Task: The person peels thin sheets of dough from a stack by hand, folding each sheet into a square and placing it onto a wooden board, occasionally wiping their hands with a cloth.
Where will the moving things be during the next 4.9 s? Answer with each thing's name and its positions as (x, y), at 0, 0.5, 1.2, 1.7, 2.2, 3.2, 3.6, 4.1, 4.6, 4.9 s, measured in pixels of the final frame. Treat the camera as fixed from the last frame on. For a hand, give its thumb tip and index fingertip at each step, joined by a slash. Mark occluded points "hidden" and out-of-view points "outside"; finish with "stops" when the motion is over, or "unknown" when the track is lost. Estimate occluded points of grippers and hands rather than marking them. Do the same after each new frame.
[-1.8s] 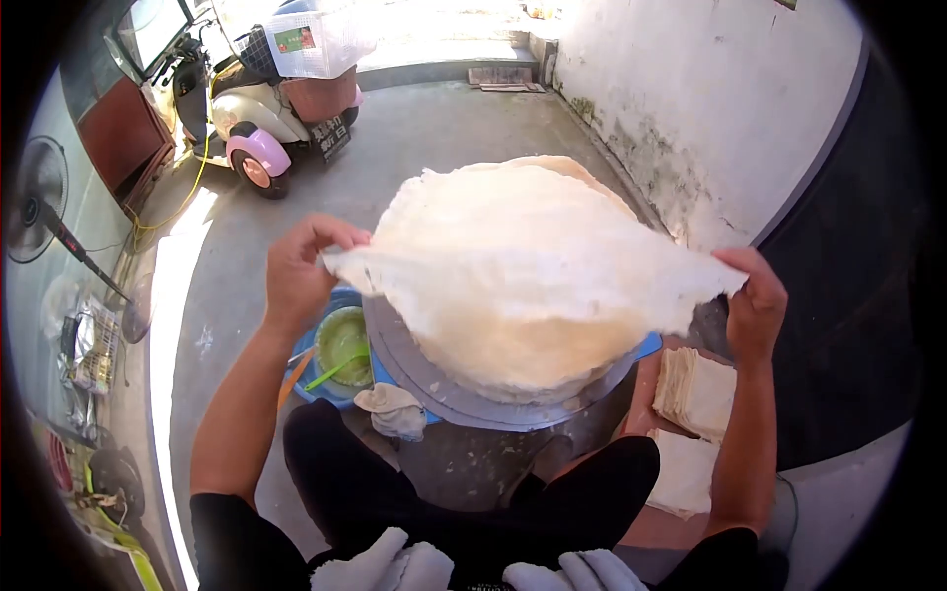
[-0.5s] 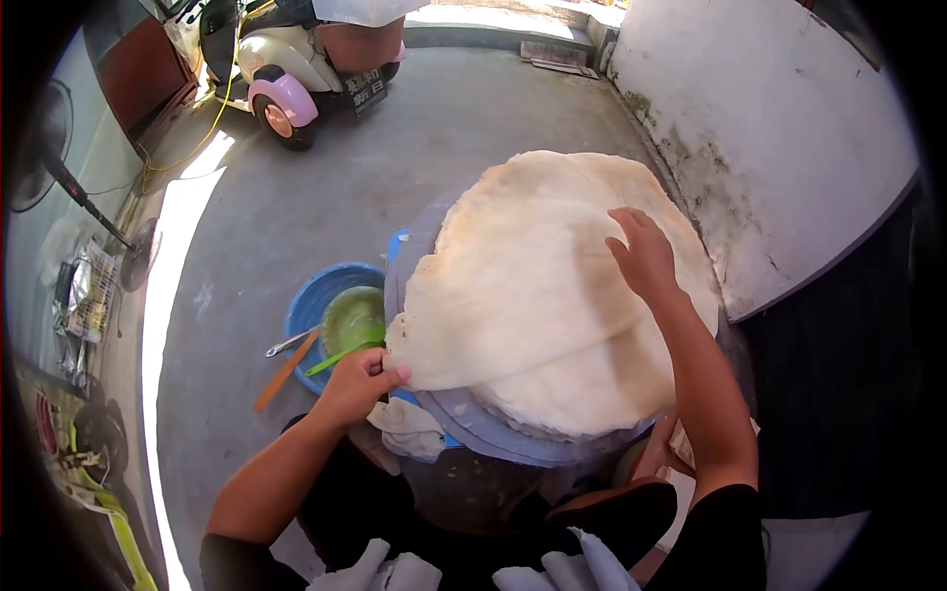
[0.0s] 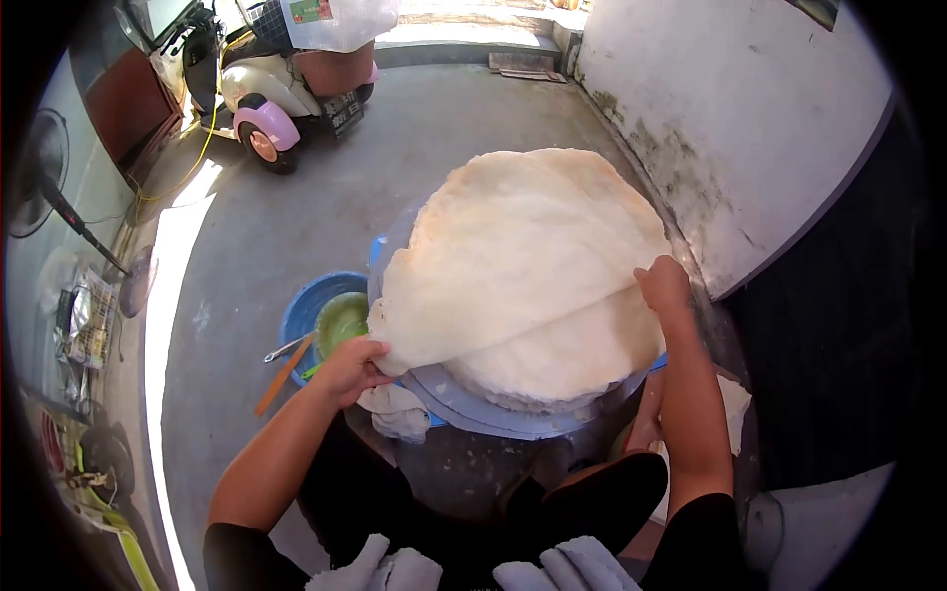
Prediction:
thin pale dough sheet: (515, 275) (522, 275) (541, 301) (539, 304) (544, 319) (502, 310) (502, 315) (498, 316) (529, 303) (549, 306)
left hand: (387, 345)/(396, 341) (378, 329)/(390, 311) (601, 368)/(617, 348) (593, 221)/(589, 256) (582, 260)/(589, 278) (552, 403)/(561, 374) (465, 405)/(464, 400) (415, 360)/(413, 351) (555, 345)/(546, 335) (580, 359)/(574, 338)
right hand: (630, 275)/(644, 280) (665, 271)/(672, 278) (669, 330)/(671, 333) (576, 325)/(570, 318) (648, 314)/(643, 312) (558, 302)/(565, 269) (575, 313)/(581, 279) (590, 372)/(594, 368) (511, 424)/(515, 379) (550, 408)/(553, 385)

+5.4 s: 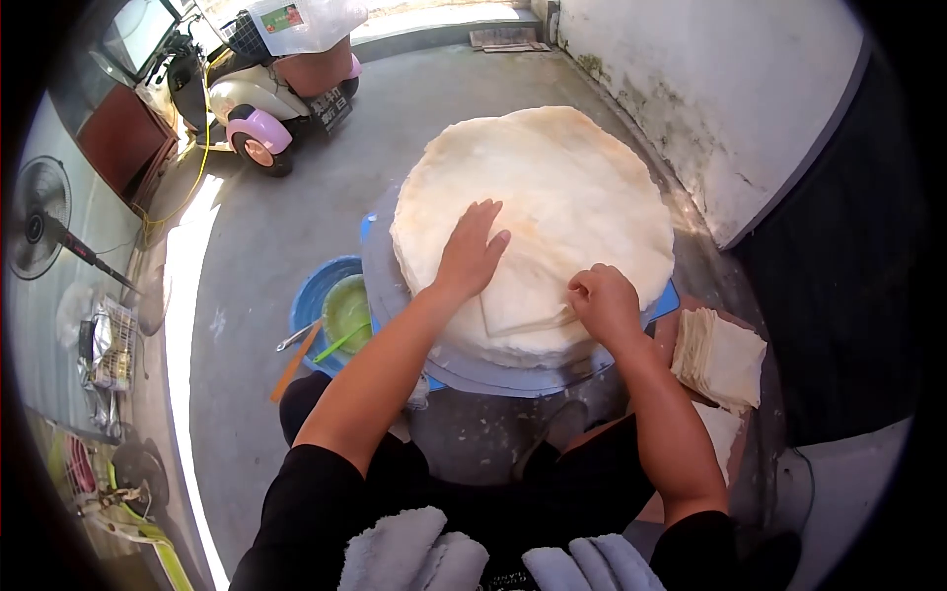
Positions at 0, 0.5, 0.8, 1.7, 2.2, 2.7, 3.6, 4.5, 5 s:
thin pale dough sheet: (525, 278) (515, 265) (513, 267) (517, 266) (514, 264) (520, 269) (759, 452) (705, 459) (705, 459)
off-white wiping cloth: (369, 364) (369, 364) (369, 364) (369, 364) (369, 364) (369, 364) (369, 364) (397, 402) (305, 471)
left hand: (512, 247)/(500, 211) (507, 312)/(508, 295) (489, 271)/(489, 268) (484, 267)/(481, 268) (472, 266)/(465, 268) (290, 487)/(287, 475) (269, 363)/(259, 339) (391, 384)/(389, 363) (307, 432)/(317, 431)
right hand: (574, 297)/(577, 293) (566, 270)/(587, 251) (544, 270)/(545, 262) (545, 272)/(545, 269) (546, 271)/(546, 266) (573, 272)/(593, 261) (772, 458)/(778, 444) (645, 412)/(644, 400) (385, 444)/(375, 425)

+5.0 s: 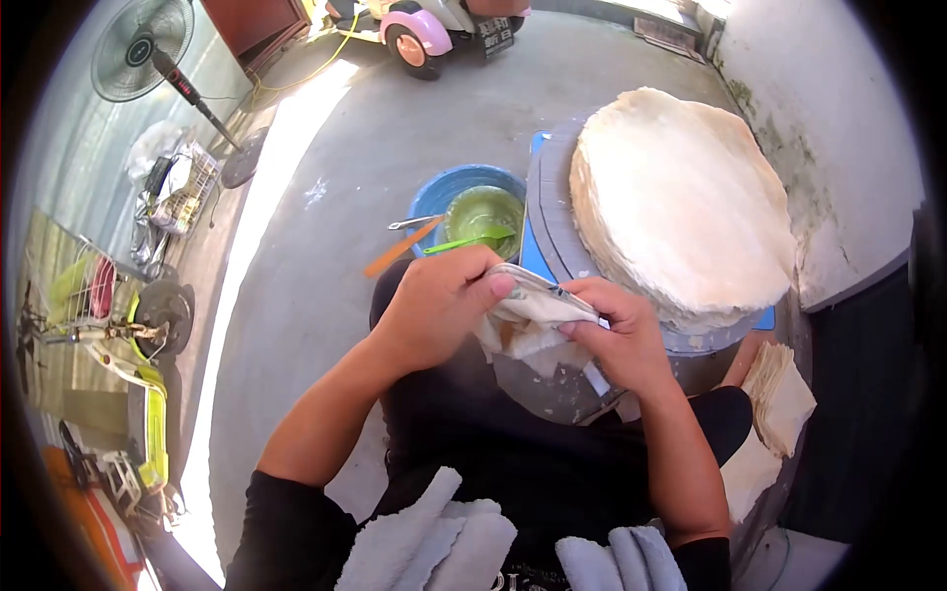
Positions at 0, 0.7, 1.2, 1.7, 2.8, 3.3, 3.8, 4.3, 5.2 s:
thin pale dough sheet: (687, 199) (687, 199) (687, 199) (687, 199) (687, 199) (687, 199) (687, 199) (687, 199) (676, 219)
off-white wiping cloth: (530, 313) (568, 559) (574, 548) (508, 517) (552, 275) (541, 283) stops
left hand: (507, 282)/(504, 289) (420, 583)/(473, 562) (525, 566)/(529, 530) (483, 577)/(480, 561) (543, 312)/(545, 268) (506, 319)/(510, 290) (537, 384)/(544, 361) (635, 234)/(644, 217) (636, 255)/(646, 235)
right hand: (564, 329)/(556, 307) outside outside outside (583, 267)/(587, 254) (730, 385)/(738, 374) (729, 444)/(740, 450) (735, 249)/(737, 239) (779, 188)/(779, 185)

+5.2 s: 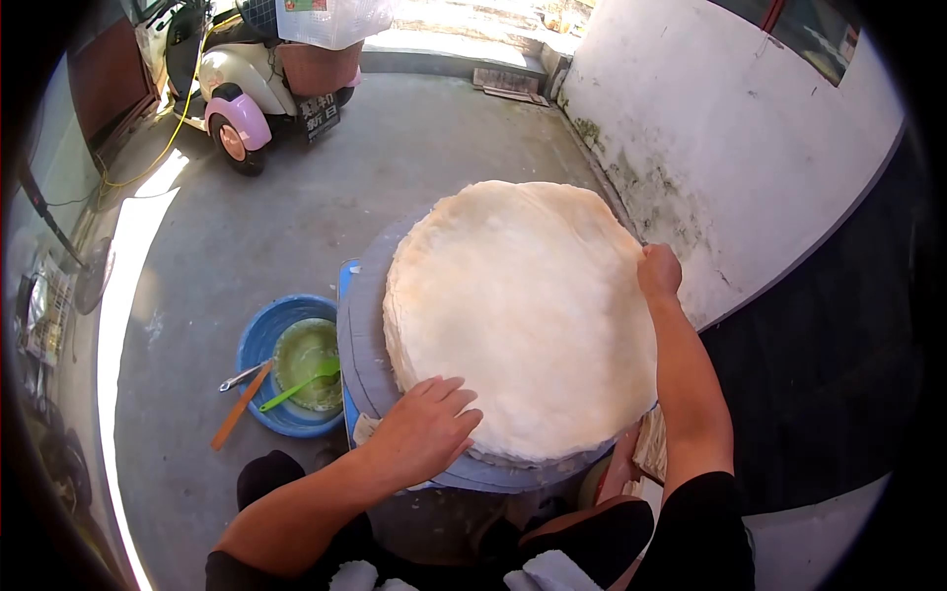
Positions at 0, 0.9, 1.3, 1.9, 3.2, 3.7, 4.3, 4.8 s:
thin pale dough sheet: (524, 313) (525, 313) (524, 313) (496, 319) (661, 273) (597, 235) (542, 371) (543, 336)
left hand: (468, 442)/(477, 417) (458, 455)/(473, 427) (462, 453)/(469, 431) (456, 405)/(466, 361) outside outside (427, 472)/(446, 471) (469, 327)/(465, 307)
right hand: (644, 261)/(645, 257) (644, 259)/(645, 250) (625, 264)/(633, 259) (583, 350)/(583, 346) (812, 393)/(804, 381) (797, 248)/(801, 237) (680, 425)/(686, 419) (689, 369)/(688, 360)

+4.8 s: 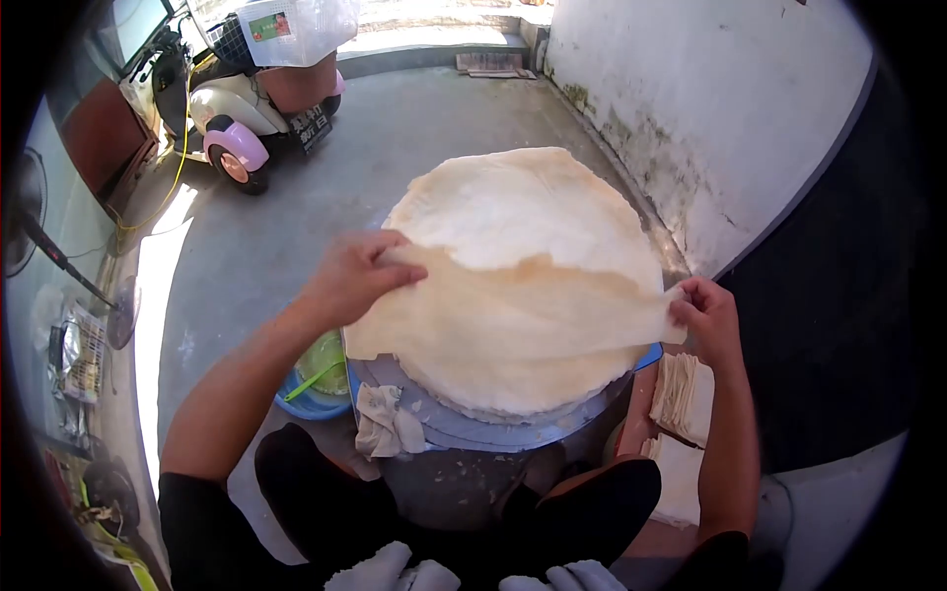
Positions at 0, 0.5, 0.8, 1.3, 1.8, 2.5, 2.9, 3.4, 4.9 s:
thin pale dough sheet: (515, 288) (506, 277) (512, 282) (509, 284) (520, 292) (511, 291) (473, 289) (464, 289) (506, 290)
left hand: (418, 279)/(416, 264) (449, 350)/(447, 303) (440, 352)/(434, 310) (573, 369)/(578, 313) (554, 256)/(563, 234) (582, 368)/(571, 323) (574, 391)/(566, 367) (531, 379)/(536, 357) (548, 339)/(544, 324)
right hand: (673, 307)/(670, 297) (637, 292)/(645, 268) (643, 292)/(650, 261) (654, 315)/(661, 278) (659, 319)/(669, 311) (661, 306)/(666, 289) (489, 325)/(484, 300) (521, 292)/(527, 253) (457, 399)/(466, 360)

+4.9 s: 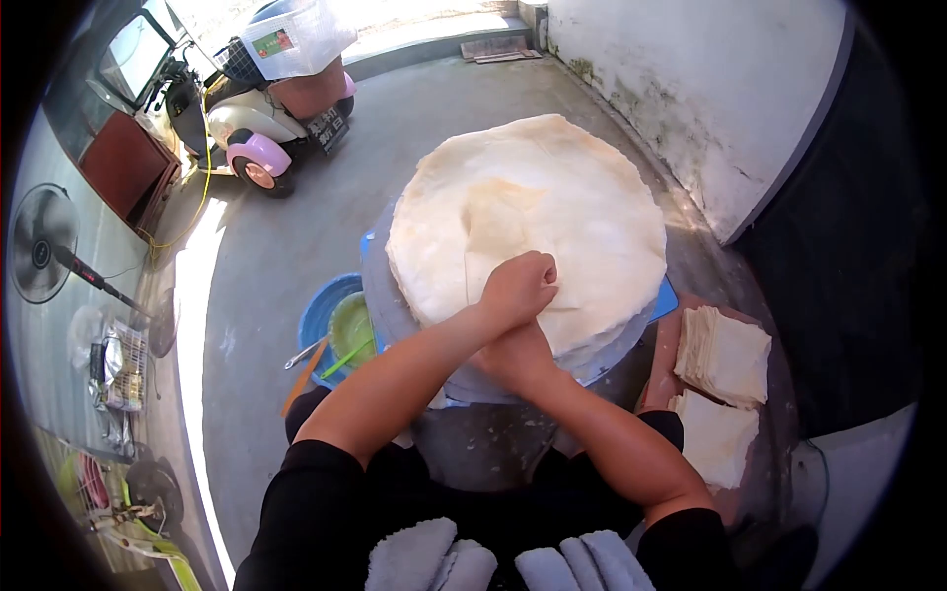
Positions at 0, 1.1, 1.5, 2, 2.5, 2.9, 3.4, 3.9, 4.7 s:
thin pale dough sheet: (506, 244) (505, 243) (504, 239) (506, 239) (470, 249) (507, 251) (499, 247) (489, 122) (520, 245)
left hand: (551, 287)/(546, 273) (533, 310)/(538, 279) (541, 300)/(538, 259) (511, 279)/(519, 250) (391, 270)/(393, 256) (394, 284)/(392, 270) (384, 274)/(387, 256) (462, 312)/(491, 316) (390, 284)/(373, 268)
right hand: (470, 350)/(475, 312) (553, 285)/(562, 268) (548, 268)/(552, 256) (544, 257)/(544, 242) (524, 287)/(524, 283) (680, 282)/(690, 270) (421, 300)/(422, 252) outside (668, 273)/(658, 267)

